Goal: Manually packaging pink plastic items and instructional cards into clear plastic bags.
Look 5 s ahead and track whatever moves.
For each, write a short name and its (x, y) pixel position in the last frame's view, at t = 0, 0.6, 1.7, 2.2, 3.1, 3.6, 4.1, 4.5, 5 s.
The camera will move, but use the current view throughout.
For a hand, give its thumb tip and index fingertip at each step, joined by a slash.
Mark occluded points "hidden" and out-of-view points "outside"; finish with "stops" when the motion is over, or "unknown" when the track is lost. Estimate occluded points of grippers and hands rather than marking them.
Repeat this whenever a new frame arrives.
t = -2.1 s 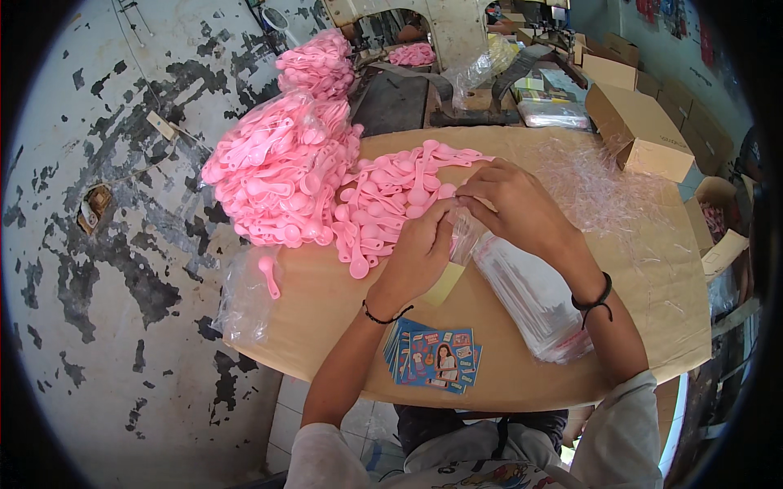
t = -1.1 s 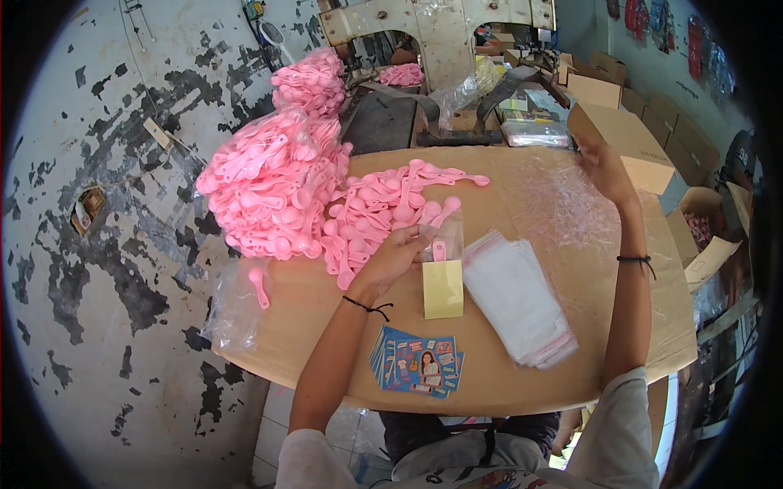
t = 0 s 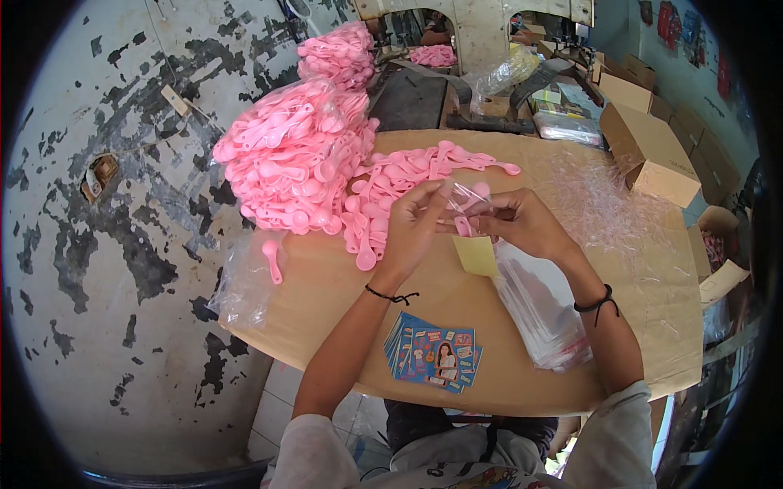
clear packet with yellow-backed card and pink scoop: (472, 238) (471, 237) (468, 257) (586, 309) hidden hidden hidden hidden hidden
stack of clear plastic bags: (542, 304) (542, 304) (542, 304) (542, 304) (546, 307) (544, 303) (545, 305) (545, 332) (539, 325)
left hand: (447, 187)/(455, 182) (456, 198)/(465, 189) (461, 215)/(465, 216) (488, 237)/(485, 217) (505, 300)/(532, 294) (517, 299)/(533, 291) (517, 306)/(522, 298) (520, 326)/(527, 294) (510, 322)/(510, 282)
right hand: (477, 222)/(469, 216) (489, 201)/(476, 189) (510, 229)/(485, 225) (601, 293)/(603, 286) (549, 294)/(564, 264) (542, 307)/(562, 263) (540, 310)/(554, 262) (532, 320)/(544, 277) (593, 266)/(588, 260)

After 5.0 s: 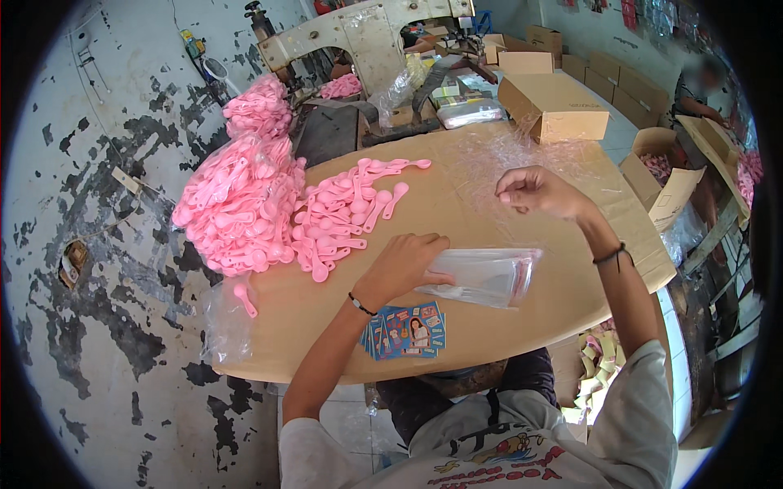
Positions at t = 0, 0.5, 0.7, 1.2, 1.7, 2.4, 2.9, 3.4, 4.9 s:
stack of clear plastic bags: (477, 275) (463, 271) (470, 279) (473, 320) (471, 331) (475, 320) (477, 313) (441, 344) (209, 324)
left hand: (452, 283)/(441, 251) (391, 266)/(393, 256) (390, 266)/(393, 259) (404, 309)/(410, 312) (409, 322)/(421, 327) (413, 317)/(421, 320) (417, 309)/(418, 315) (367, 313)/(364, 310) (276, 306)/(277, 297)
right hand: (507, 213)/(503, 210) (515, 277)/(499, 257) (497, 206)/(487, 187) (464, 184)/(463, 168) (404, 249)/(395, 226) (535, 138)/(530, 128) (536, 135)/(535, 132) (560, 140)/(551, 132) (572, 265)/(559, 244)

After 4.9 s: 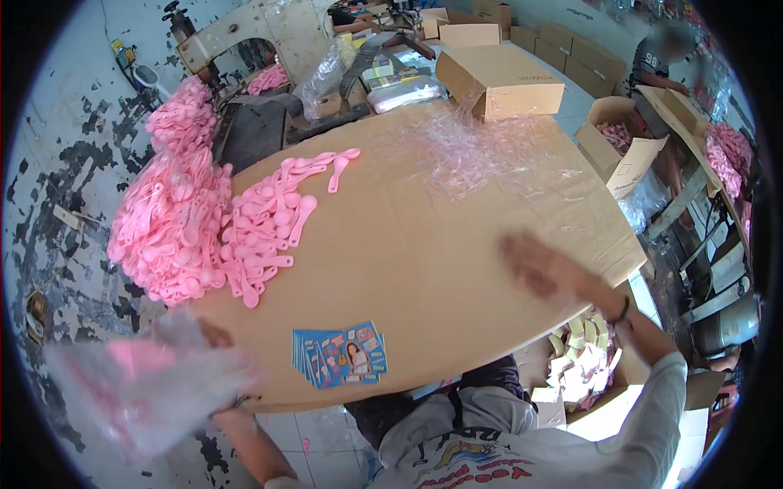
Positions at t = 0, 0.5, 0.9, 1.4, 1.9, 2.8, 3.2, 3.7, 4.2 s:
stack of clear plastic bags: (153, 377) (396, 223) (422, 238) (436, 274) (446, 275) stops
single clear plastic bag: hidden hidden hidden hidden hidden (478, 244) (377, 284) (235, 343) (230, 235)
blue picture card with yellow back: hidden hidden hidden hidden hidden (355, 350) (355, 350) (365, 352) (311, 186)
left hand: (211, 344)/(210, 333) (395, 234)/(391, 212) (425, 235)/(421, 215) (437, 283)/(454, 274) (441, 272)/(404, 256) (480, 309)/(467, 278) (401, 292)/(405, 261) (258, 322)/(260, 300) (247, 218)/(249, 209)
right hand: (526, 264)/(510, 241) (431, 277)/(408, 224) (441, 217)/(431, 200) (442, 248)/(437, 231) (462, 262)/(473, 220) (498, 228)/(495, 229) (396, 246)/(383, 246) (364, 338)/(361, 318) (324, 188)/(326, 188)

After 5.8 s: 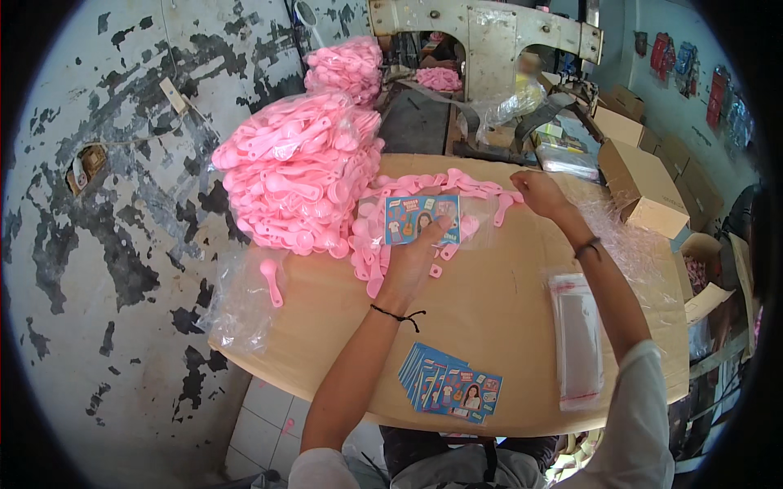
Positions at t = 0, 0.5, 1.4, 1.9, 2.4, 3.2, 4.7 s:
single clear plastic bag: (431, 220) (437, 227) (467, 247) (537, 249) (508, 285) (485, 290) (475, 265)
blue picture card with yellow back: (422, 220) (423, 226) (453, 247) (537, 249) (508, 295) (482, 295) (472, 274)
pink plastic scoop: (502, 208) (501, 217) (481, 249) (532, 258) (509, 315) (467, 313) (466, 302)
left hand: (443, 222)/(441, 200) (449, 226)/(441, 197) (471, 246)/(463, 219) (514, 278)/(491, 207) (514, 266)/(527, 252) (485, 249)/(496, 241) (462, 221)/(478, 223)
right hand: (507, 193)/(507, 190) (499, 234)/(501, 228) (508, 241)/(498, 239) (547, 221)/(552, 228) (519, 236)/(513, 227) (507, 249)/(502, 234) (613, 205)/(604, 203)

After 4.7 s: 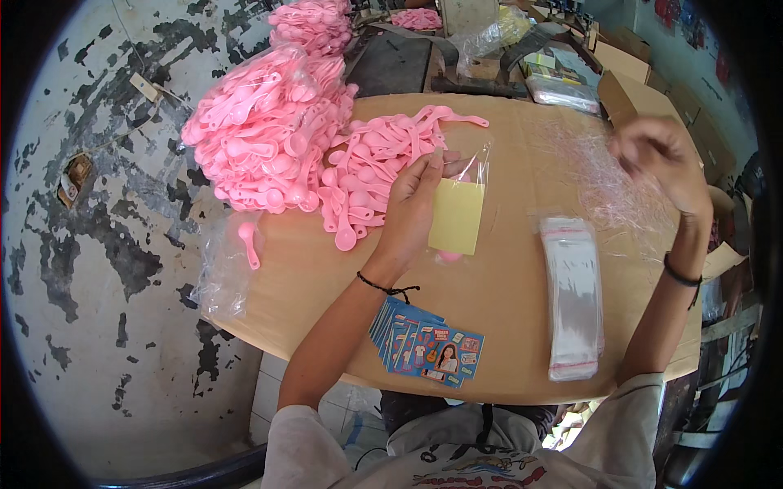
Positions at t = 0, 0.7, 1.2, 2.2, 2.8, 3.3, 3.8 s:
single clear plastic bag: (459, 205) (465, 203) (471, 209) (470, 209) (479, 212) (472, 216) (460, 220)
blue picture card with yellow back: (456, 216) (464, 216) (470, 219) (467, 228) (480, 218) (472, 218) (460, 222)
pink plastic scoop: (450, 249) (459, 246) (466, 249) (472, 188) hidden hidden hidden
left hand: (438, 153)/(461, 156) (455, 157)/(482, 165) (450, 158)/(474, 154) (452, 155)/(478, 148) (458, 162)/(477, 162) (457, 167)/(472, 164) (453, 187)/(467, 182)
right hand: (627, 137)/(616, 135) (624, 156)/(602, 128) (501, 205)/(489, 173) (493, 182)/(494, 170) (488, 175)/(485, 172) (491, 178)/(481, 175) (504, 199)/(481, 195)

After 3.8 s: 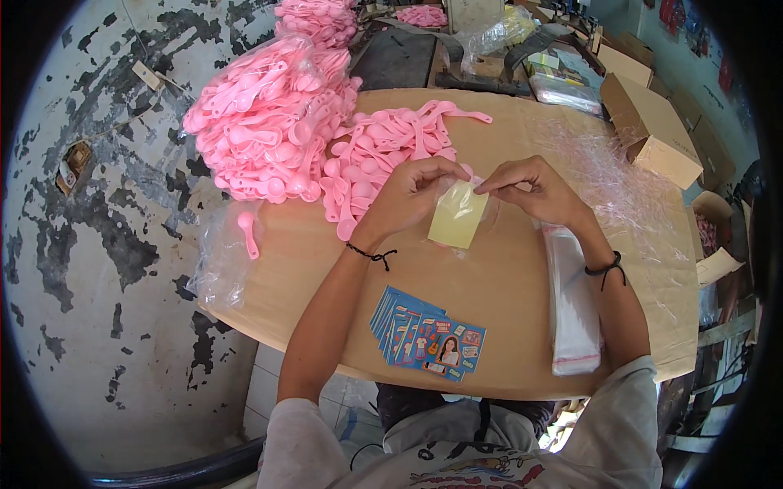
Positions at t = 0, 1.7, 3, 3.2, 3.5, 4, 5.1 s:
loose pile of pink scoops: (379, 154) (379, 154) (427, 188) (419, 191) (436, 205) (438, 198) (438, 198)
left hand: (453, 181)/(466, 176) (419, 291)/(422, 246) (382, 144)/(367, 123) (389, 162)/(363, 130) (406, 182)/(385, 149) (427, 365)/(456, 338) (400, 360)/(398, 301)
right hand: (502, 193)/(480, 189) (708, 370)/(712, 356) (373, 133)/(363, 121) (371, 151)/(359, 130) (389, 168)/(373, 145) (589, 259)/(588, 238) (418, 358)/(415, 305)

